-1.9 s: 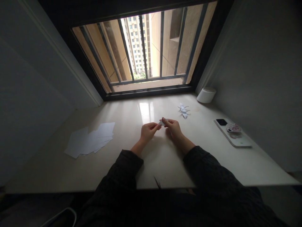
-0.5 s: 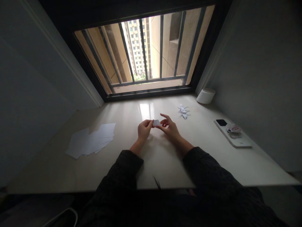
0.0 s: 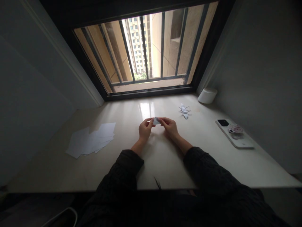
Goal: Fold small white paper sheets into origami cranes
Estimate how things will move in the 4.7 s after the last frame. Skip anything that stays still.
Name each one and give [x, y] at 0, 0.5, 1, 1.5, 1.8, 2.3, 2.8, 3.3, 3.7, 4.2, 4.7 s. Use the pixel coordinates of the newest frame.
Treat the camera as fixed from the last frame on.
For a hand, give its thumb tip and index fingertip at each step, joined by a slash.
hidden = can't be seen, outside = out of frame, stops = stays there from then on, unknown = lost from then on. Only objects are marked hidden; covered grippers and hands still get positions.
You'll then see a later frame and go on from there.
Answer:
white origami paper: [156, 121] [156, 121] [154, 121] [156, 118] [155, 119] [156, 123] [160, 126] [156, 125] [154, 123] stops
left hand: [154, 120]/[154, 119] [153, 120]/[154, 120] [151, 119]/[152, 119] [156, 121]/[154, 114] [157, 122]/[153, 114] [158, 125]/[156, 118] [162, 131]/[161, 125] [158, 130]/[157, 123] [156, 128]/[154, 122] [154, 125]/[154, 121] [156, 126]/[155, 117]
right hand: [159, 120]/[158, 119] [159, 122]/[158, 117] [158, 127]/[157, 122] [160, 123]/[159, 122] [158, 125]/[158, 124] [162, 124]/[161, 121] [162, 126]/[159, 122] [161, 124]/[162, 123] [163, 123]/[161, 120] [160, 125]/[157, 119] [160, 125]/[158, 121]

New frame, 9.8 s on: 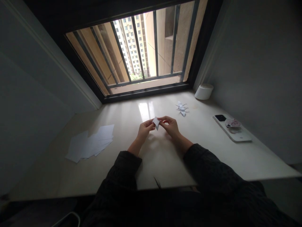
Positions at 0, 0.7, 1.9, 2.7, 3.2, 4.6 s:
right hand: [158, 122]/[158, 120] [157, 124]/[154, 120] [157, 123]/[157, 121] [158, 123]/[157, 120] [159, 120]/[159, 118] [156, 122]/[156, 126]

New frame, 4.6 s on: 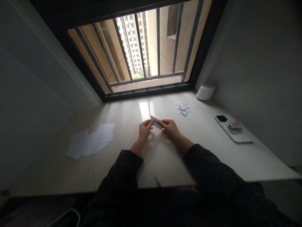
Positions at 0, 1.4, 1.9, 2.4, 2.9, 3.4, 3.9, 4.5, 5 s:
left hand: [155, 120]/[155, 121] [152, 119]/[153, 117] [154, 120]/[155, 120] [150, 117]/[152, 118] [149, 118]/[151, 118] [146, 117]/[150, 118] [157, 121]/[158, 119] [153, 119]/[155, 120] [152, 118]/[154, 120]
right hand: [157, 122]/[157, 125] [156, 125]/[156, 126] [157, 123]/[157, 126] [155, 125]/[155, 128] [155, 125]/[156, 129] [154, 126]/[156, 129] [160, 121]/[160, 120] [155, 125]/[155, 118] [159, 121]/[157, 116]

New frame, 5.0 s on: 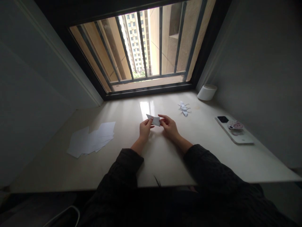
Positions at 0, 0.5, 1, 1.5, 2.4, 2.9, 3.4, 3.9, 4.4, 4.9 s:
left hand: [153, 118]/[155, 120] [153, 118]/[155, 120] [152, 117]/[154, 119] [150, 117]/[152, 119] [156, 122]/[154, 114] [158, 126]/[159, 120] [161, 129]/[161, 123] [155, 126]/[156, 122] [156, 127]/[157, 122] [153, 125]/[156, 119]
right hand: [160, 121]/[158, 116] [157, 123]/[158, 119] [157, 122]/[158, 119] [156, 126]/[156, 120] [158, 123]/[159, 123] [159, 125]/[158, 119] [160, 125]/[157, 120] [159, 125]/[157, 122] [161, 121]/[162, 121] [157, 125]/[156, 121]

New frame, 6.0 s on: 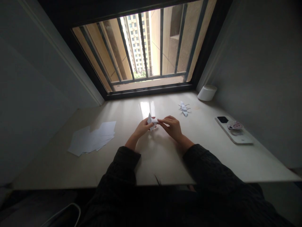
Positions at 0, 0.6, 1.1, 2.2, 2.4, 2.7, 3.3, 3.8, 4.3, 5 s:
white origami paper: [151, 121] [154, 120] [154, 120] [156, 120] [157, 120] [157, 120] [158, 120] stops

